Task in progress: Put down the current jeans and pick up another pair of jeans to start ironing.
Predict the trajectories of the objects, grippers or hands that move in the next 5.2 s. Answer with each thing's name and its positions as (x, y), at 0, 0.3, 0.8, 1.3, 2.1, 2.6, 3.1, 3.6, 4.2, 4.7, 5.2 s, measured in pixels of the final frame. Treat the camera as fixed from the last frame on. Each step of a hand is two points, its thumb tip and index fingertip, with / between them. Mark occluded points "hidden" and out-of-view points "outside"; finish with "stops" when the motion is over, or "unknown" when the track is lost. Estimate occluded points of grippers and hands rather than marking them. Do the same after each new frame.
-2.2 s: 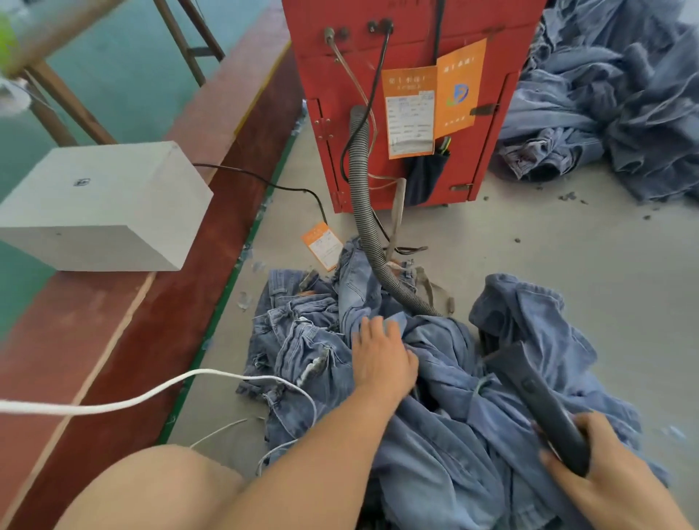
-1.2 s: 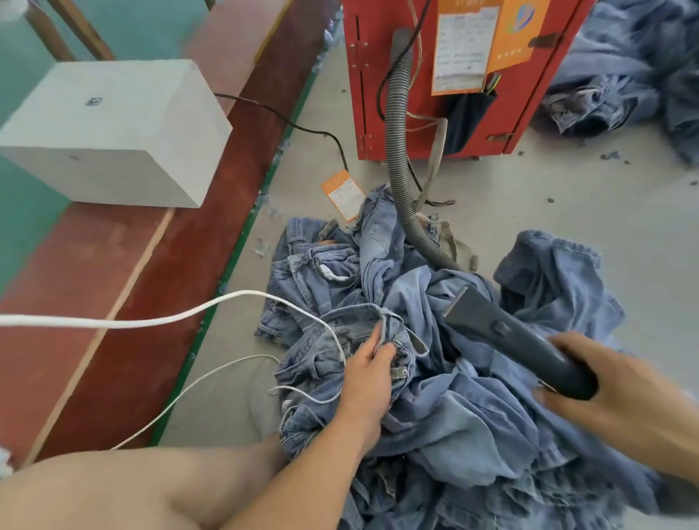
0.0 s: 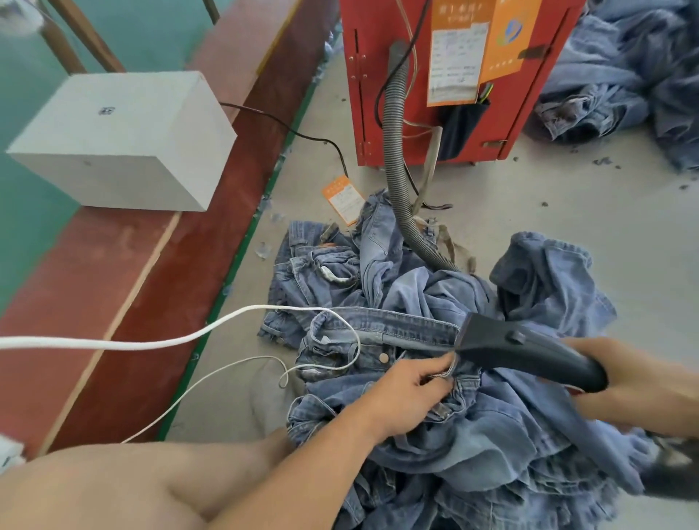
black handheld trimmer with hose: (526, 350) (530, 287) (478, 329) (565, 295) (582, 299) (619, 315) (651, 337) outside (698, 232) (519, 376) (606, 396)
bundle of blue jeans: (448, 382) (450, 375) (439, 370) (450, 368) (445, 377) (443, 355) (467, 399) (475, 392) (459, 410) (457, 446) (479, 470)
left hand: (450, 374)/(467, 352) (444, 369)/(452, 357) (423, 349)/(439, 338) (369, 298)/(378, 281) (265, 268)/(252, 238) (468, 342)/(432, 316) (472, 393)/(433, 438) (521, 339)/(487, 309) (510, 489)/(488, 434) (448, 355)/(451, 364) (514, 353)/(513, 331)
right hand: (594, 423)/(548, 390) (554, 343)/(559, 304) (494, 369)/(483, 335) (568, 335)/(581, 328) (582, 336)/(594, 328) (618, 354)/(628, 350) (655, 391)/(656, 364) outside outside (547, 427)/(563, 408) (627, 467)/(623, 442)

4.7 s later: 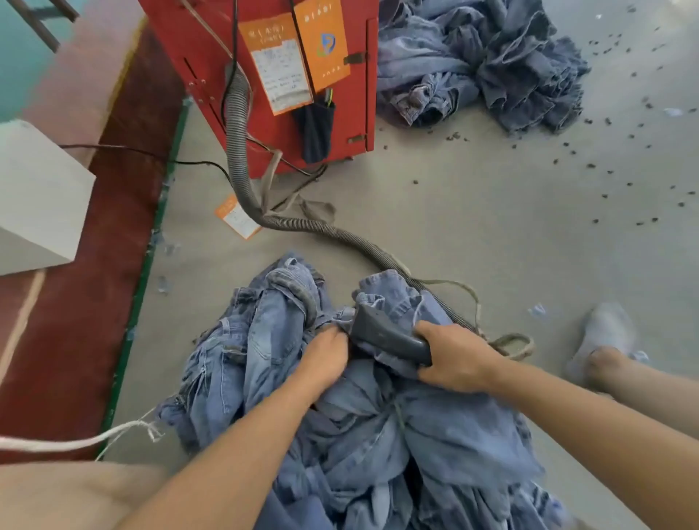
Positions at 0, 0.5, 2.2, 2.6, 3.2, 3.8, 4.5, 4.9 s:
black handheld trimmer with hose: (390, 334) (442, 330) (489, 268) (476, 255) (432, 240) (400, 304) (428, 280) (444, 272)
bundle of blue jeans: (355, 410) (365, 423) (366, 369) (375, 375) (368, 370) (331, 357) (353, 373) (371, 383)
left hand: (339, 334)/(347, 341) (380, 317)/(382, 299) unknown
right hand: (417, 369)/(425, 350) (463, 380)/(459, 362) (470, 310)/(468, 289) (457, 298)/(464, 280) (421, 277)/(435, 273) (398, 344)/(397, 315) (422, 328)/(425, 310) (448, 332)/(444, 309)

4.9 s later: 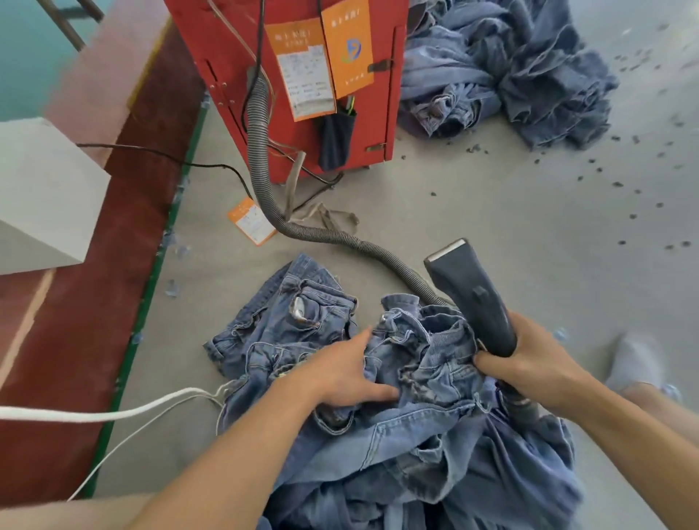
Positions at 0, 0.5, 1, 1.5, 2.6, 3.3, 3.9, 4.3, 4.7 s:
black handheld trimmer with hose: (473, 295) (490, 312) (477, 300) (448, 355) (431, 336) (396, 321) (412, 299) (417, 294) (409, 288)
bundle of blue jeans: (388, 410) (401, 414) (400, 413) (397, 418) (391, 431) (392, 440) stops
left hand: (404, 390)/(373, 320) (374, 359)/(365, 318) (370, 358)/(352, 350) (377, 339)/(350, 341) (339, 368)/(341, 339) (344, 376)/(348, 338) (344, 373)/(349, 332) (337, 375)/(343, 332) (337, 384)/(347, 339)
right hand: (475, 361)/(472, 336) (500, 383)/(498, 363) (483, 354)/(479, 306) (467, 413)/(448, 372) (446, 360)/(441, 342) (406, 347)/(399, 319) (420, 328)/(420, 313) (425, 320)/(430, 315) (418, 316)/(420, 310)

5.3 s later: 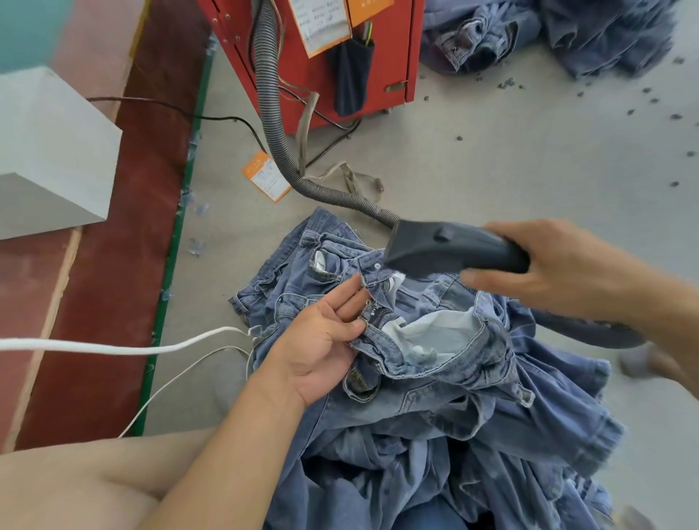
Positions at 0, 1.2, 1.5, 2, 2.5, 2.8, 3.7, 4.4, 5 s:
black handheld trimmer with hose: (453, 248) (508, 218) (501, 209) (457, 257) (475, 230) (480, 229) (503, 191) (504, 248) (487, 248)
bundle of blue jeans: (415, 382) (410, 367) (415, 365) (394, 364) (409, 376) (404, 377) (393, 336) (400, 342) (399, 348)
left hand: (362, 333)/(366, 279) (387, 291)/(378, 300) (370, 286)/(377, 341) (456, 393)/(452, 375) (406, 340)/(425, 316) (462, 402)/(491, 375) (494, 333)/(499, 327) (456, 280)/(451, 284) (455, 277)/(460, 274)
right hand: (463, 276)/(467, 268) (511, 236)/(527, 244) (498, 237)/(526, 250) (456, 294)/(482, 284) (470, 268)/(497, 262) (475, 266)/(505, 259) (504, 219)/(524, 216) (514, 287)/(525, 268) (492, 267)/(493, 252)

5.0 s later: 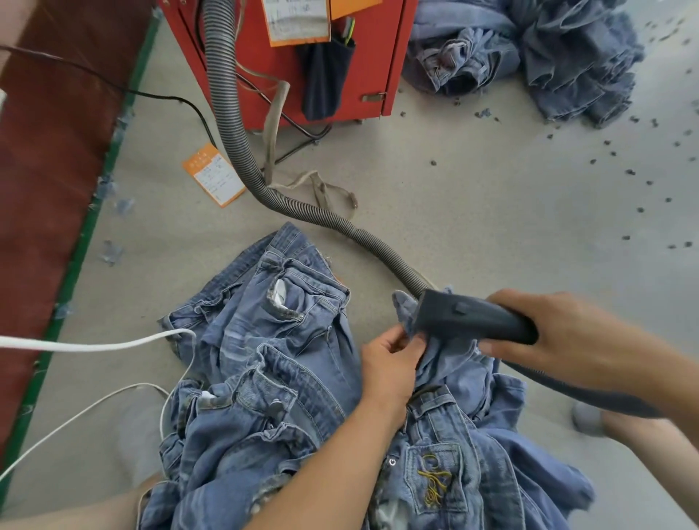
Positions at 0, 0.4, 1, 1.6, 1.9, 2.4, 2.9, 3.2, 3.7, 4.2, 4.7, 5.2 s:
black handheld trimmer with hose: (472, 317) (480, 295) (531, 271) (501, 295) (506, 309) (470, 330) (457, 289) (424, 356) (417, 304) (446, 316) (512, 273) (576, 257)
bundle of blue jeans: (355, 415) (357, 416) (357, 414) (356, 418) (358, 420) (361, 425) (362, 430) (357, 431) (359, 433) (359, 439) (357, 418) (360, 393)
left hand: (426, 331)/(432, 330) (420, 337)/(421, 324) (371, 336)/(407, 334) (357, 313)/(420, 330) (388, 315)/(401, 334) (330, 345)/(362, 351) (349, 335)/(394, 328) (357, 336)/(404, 336) (367, 351)/(391, 343) (356, 370)/(333, 325) (326, 354)/(330, 312) (456, 395)/(471, 360)
right hand: (478, 344)/(477, 319) (482, 319)/(490, 314) (524, 294)/(550, 320) (502, 341)/(521, 300) (511, 350)/(520, 320) (475, 366)/(482, 343) (462, 326)/(471, 311) (439, 388)/(444, 368) (402, 345)/(440, 335) (448, 365)/(469, 355) (501, 309)/(522, 310) (575, 298)/(605, 280)

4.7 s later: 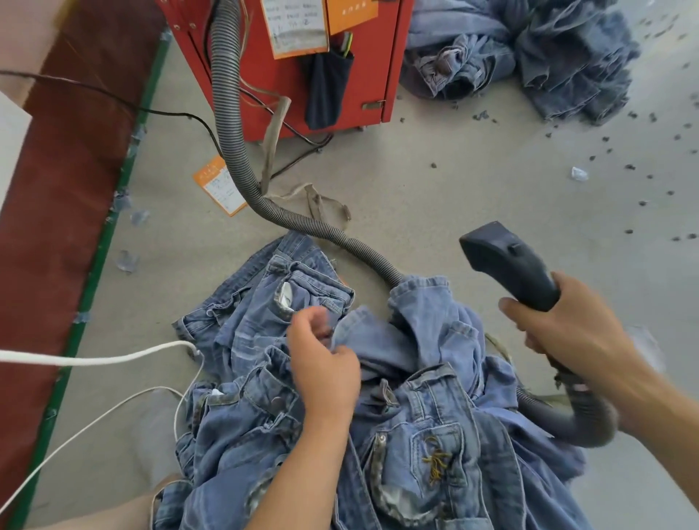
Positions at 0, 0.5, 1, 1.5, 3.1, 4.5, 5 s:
black handheld trimmer with hose: (510, 266) (572, 249) (558, 264) (492, 330) (548, 258) (463, 275) (472, 256)
bundle of blue jeans: (366, 410) (369, 388) (390, 408) (394, 427) (385, 408) (371, 400) (363, 365)
left hand: (335, 350)/(337, 310) (462, 388)/(476, 354) (498, 474)/(530, 459) (430, 443)/(390, 440) (320, 497)/outside (378, 340)/(374, 315) (275, 317)/(246, 275)
right hand: (500, 301)/(522, 301) (574, 288)/(601, 270) (562, 301)/(586, 293) (491, 378)/(517, 361) (540, 309)/(553, 295) (460, 296)/(479, 301) (477, 268)/(488, 265)

